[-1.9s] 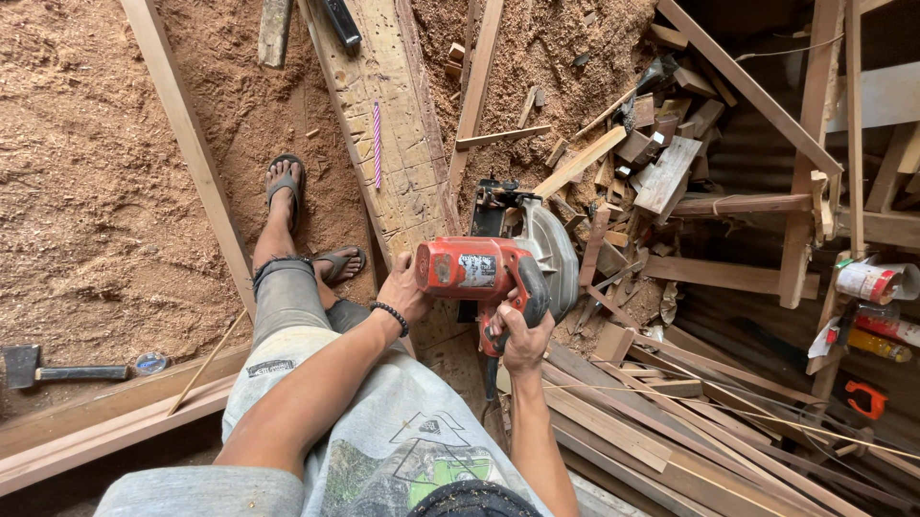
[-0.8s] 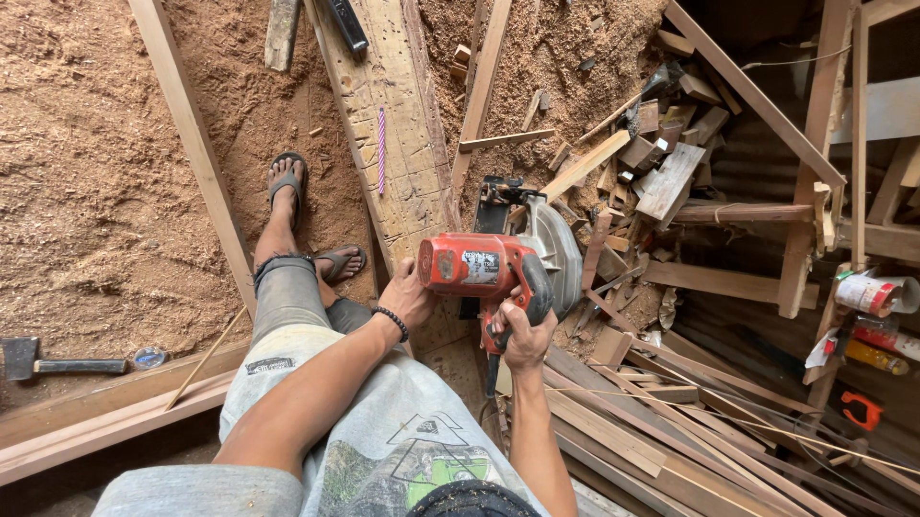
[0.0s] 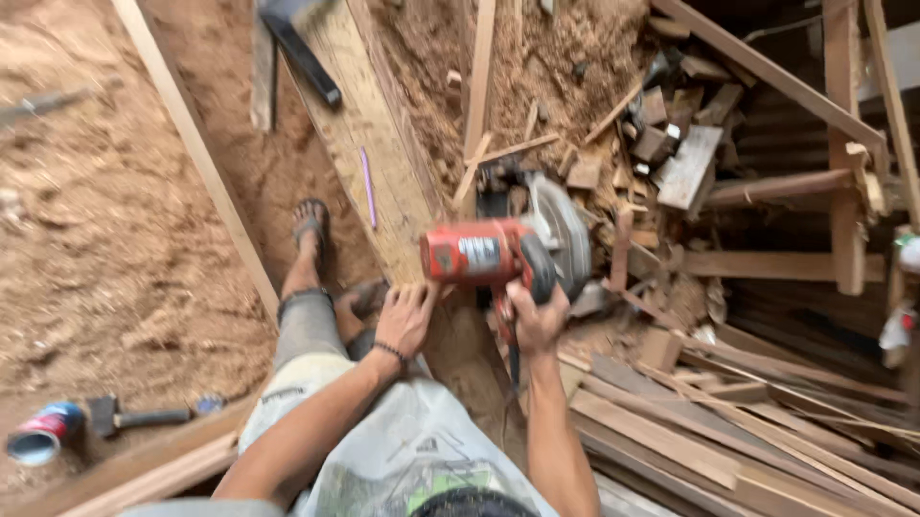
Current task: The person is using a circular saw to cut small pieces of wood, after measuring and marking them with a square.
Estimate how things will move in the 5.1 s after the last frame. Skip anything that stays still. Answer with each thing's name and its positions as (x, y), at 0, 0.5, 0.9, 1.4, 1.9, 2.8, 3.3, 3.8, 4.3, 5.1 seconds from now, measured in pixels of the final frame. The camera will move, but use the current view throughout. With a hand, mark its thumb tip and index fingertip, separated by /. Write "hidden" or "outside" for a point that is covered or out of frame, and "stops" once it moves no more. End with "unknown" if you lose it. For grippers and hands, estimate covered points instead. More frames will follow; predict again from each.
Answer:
red circular saw: (510, 251) (482, 359) (466, 360) (480, 365) (498, 367) stops
short pale wood piece: (455, 215) (395, 233) (430, 252) (450, 261) (466, 193) (381, 56) (433, 53) (420, 104) (403, 90) (390, 78)
left hand: (429, 308)/(435, 285) (379, 295)/(385, 277) (422, 301)/(437, 287) (432, 318)/(449, 303) (440, 271)/(446, 248) outside (375, 99)/(387, 86) (392, 115)/(393, 98) (375, 107)/(374, 87) (361, 96)/(364, 76)
right hand: (512, 284)/(513, 293) (502, 410)/(502, 396) (489, 419)/(494, 402) (513, 404)/(525, 380) (448, 252)/(465, 238) (375, 63)/(380, 56) (416, 42)/(420, 35) (411, 102)/(408, 111) (397, 76)/(387, 88) (389, 40)/(372, 42)

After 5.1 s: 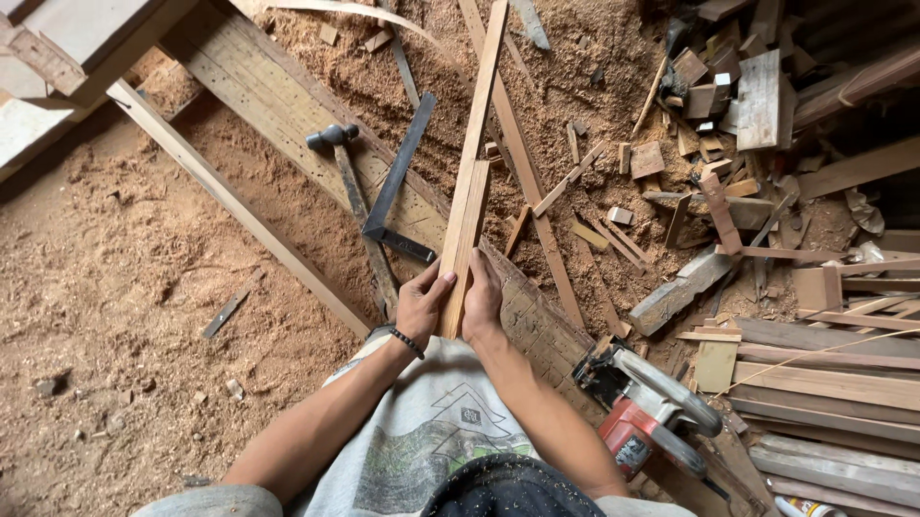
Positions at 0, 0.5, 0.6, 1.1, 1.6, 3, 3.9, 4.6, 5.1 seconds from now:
red circular saw: (645, 414) (645, 414) (645, 414) (645, 414) (645, 414) (645, 414) (645, 414) (629, 408) (621, 373)
pink striped pencil: (483, 312) (483, 312) (483, 312) (483, 312) (510, 249) hidden (453, 267) stops
short pale wood piece: (467, 247) (469, 254) (465, 256) (446, 256) (426, 286) (441, 272) (486, 292) stops
long thin wood strip: (471, 158) (470, 151) (473, 149) (465, 156) (502, 153) (462, 145) (644, 251) (575, 287) (588, 280)
left hand: (454, 272)/(447, 252) (456, 285)/(454, 271) (448, 255)/(443, 248) (463, 233)/(459, 208) (451, 277)/(455, 243) (452, 239)/(436, 219) (563, 348)/(555, 317) (529, 386)/(523, 412) (543, 369)/(534, 393)
right hand: (467, 248)/(453, 249) (470, 253)/(467, 233) (467, 258)/(477, 232) (488, 280)/(485, 285) (522, 269)/(520, 267) (438, 275)/(434, 268) (601, 282)/(594, 276) (670, 461)/(659, 462) (666, 426)/(650, 426)

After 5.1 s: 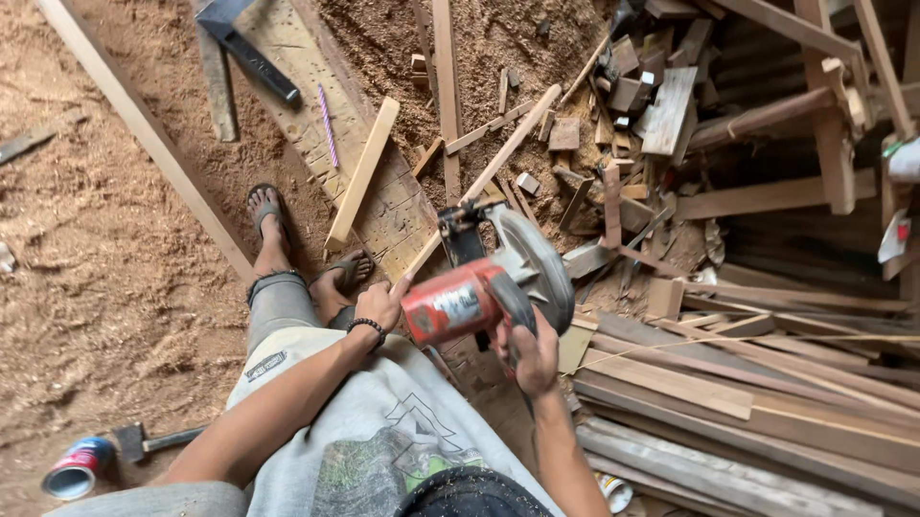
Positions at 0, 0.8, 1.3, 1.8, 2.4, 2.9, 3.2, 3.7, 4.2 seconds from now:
red circular saw: (489, 287) (462, 259) (456, 254) (456, 251) (450, 248) (426, 223) (459, 247) (487, 315) (501, 313)
long thin wood strip: (482, 182) (492, 155) (486, 157) (488, 154) (488, 154) (395, 280) (410, 239) (404, 231) (413, 172)
left hand: (410, 276)/(394, 305) (391, 298)/(400, 304) (389, 296)/(397, 301) (390, 292)/(397, 302) (389, 291)/(396, 301) (392, 281)/(390, 301) (384, 275)/(389, 295) (367, 264)/(384, 300) (387, 236)/(397, 230)
right hand: (518, 323)/(502, 330) (494, 284)/(473, 283) (493, 280)/(469, 278) (494, 277)/(469, 276) (493, 275)/(468, 275) (472, 239)/(445, 267) (504, 274)/(486, 284) (509, 348)/(500, 356) (500, 344)/(496, 339)

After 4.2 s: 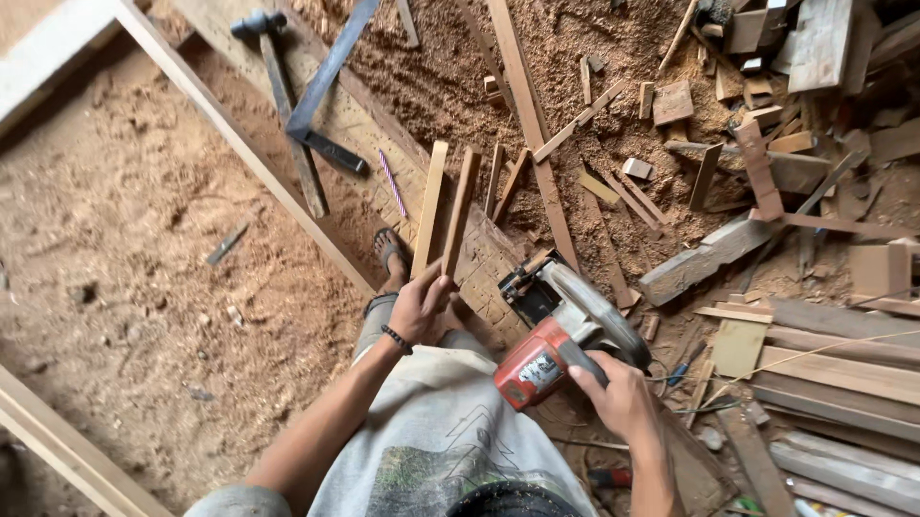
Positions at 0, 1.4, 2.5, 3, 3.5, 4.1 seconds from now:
red circular saw: (565, 337) (591, 323) stops
short pale wood piece: (430, 208) (88, 37) (446, 78) (437, 92) (429, 105) (433, 44)
long thin wood strip: (460, 213) (262, 55) hidden hidden hidden (207, 22)
short orange-brown wood piece: (510, 185) (510, 185) (510, 185) (517, 172) (517, 153) (507, 109)
short pinkish wood piece: (493, 180) (493, 180) (503, 163) (509, 157) (508, 158) (522, 120)
left hand: (445, 276)/(457, 268) (144, 104)/(150, 91) (410, 90)/(407, 94) unknown
right hand: (575, 368)/(579, 360) (178, 4)/(209, 7) (481, 183)/(486, 183) (498, 164)/(503, 159) (510, 133)/(516, 140) (500, 53)/(522, 75)

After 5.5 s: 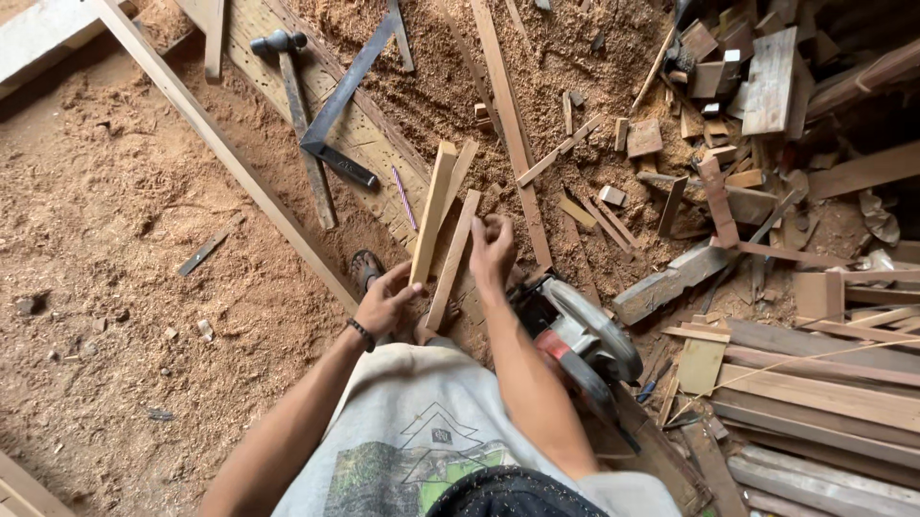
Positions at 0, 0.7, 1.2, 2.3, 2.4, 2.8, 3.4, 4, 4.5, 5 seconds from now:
pink striped pencil: (404, 198) (404, 198) (404, 198) (404, 198) (404, 198) (404, 198) (404, 198) (399, 189) (393, 168) (415, 195)
short pale wood piece: (433, 213) (454, 213) (486, 228) (495, 245) (496, 246) (495, 251) (441, 240) (308, 179) (328, 197) (346, 192)
short orange-brown wood piece: (459, 175) (491, 256) (526, 266) (510, 247) (511, 247) (509, 252) (463, 237) (328, 201) (351, 191) (365, 187)
left hand: (417, 292)/(418, 265) (428, 284)/(423, 275) (473, 299)/(484, 284) (490, 298)/(490, 284) (490, 300)/(490, 286) (488, 305)/(489, 292) (428, 227)/(431, 218) (321, 176)/(325, 157) (350, 204)/(349, 179) (359, 194)/(367, 174)
right hand: (474, 222)/(486, 220) (489, 277)/(499, 262) (515, 276)/(520, 269) (502, 260)/(502, 257) (501, 259)/(501, 257) (518, 263)/(503, 259) (473, 241)/(492, 239) (401, 210)/(413, 205) (410, 181)/(408, 176) (413, 202)/(413, 203)

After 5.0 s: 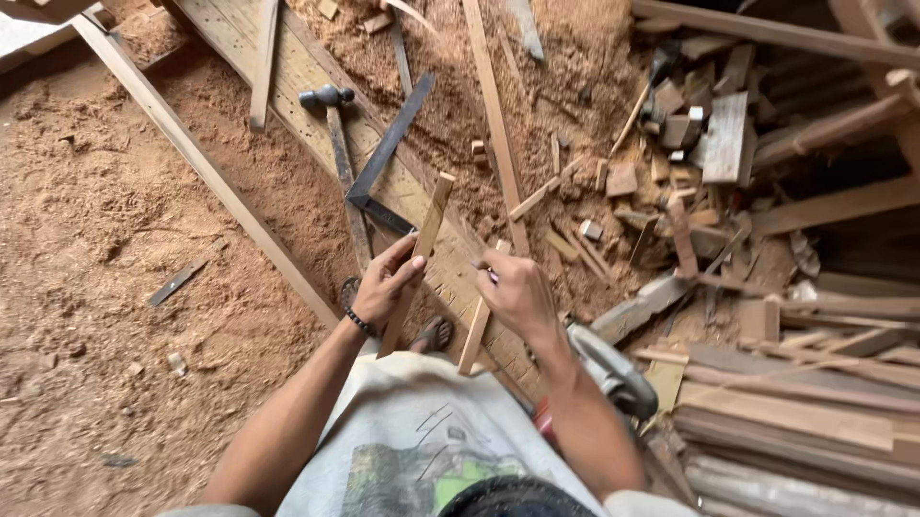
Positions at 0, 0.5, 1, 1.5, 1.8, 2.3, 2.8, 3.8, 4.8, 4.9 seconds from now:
pink striped pencil: (486, 270) (477, 300) (553, 333) (549, 320) (547, 330) (574, 327) hidden hidden (624, 340) (643, 343)
short pale wood piece: (418, 263) (455, 278) (471, 214) (460, 248) stops
short orange-brown wood piece: (424, 251) (462, 291) (542, 324) (538, 330) (535, 326) (564, 321) (561, 319) (568, 327) (548, 375) (544, 370)
short pinkish wood piece: (482, 312) (482, 312) (482, 312) (476, 302) (505, 318) (542, 309) (546, 310) (555, 316) (540, 374) (536, 370)
left hand: (421, 259)/(423, 237) (464, 250)/(458, 244) (466, 241)/(455, 215) (457, 338)/(448, 341) (497, 351)/(495, 345) (536, 353)/(537, 348) (541, 353)/(549, 343) (545, 359)/(553, 362) (571, 351)/(565, 310) (565, 351)/(559, 312)
right hand: (481, 274)/(479, 274) (462, 293)/(466, 284) (546, 321)/(553, 317) (535, 329)/(544, 321) (534, 322)/(542, 315) (569, 313)/(566, 308) (566, 314)/(565, 308) (569, 327)/(565, 317) (620, 362)/(625, 351) (663, 373)/(649, 355)

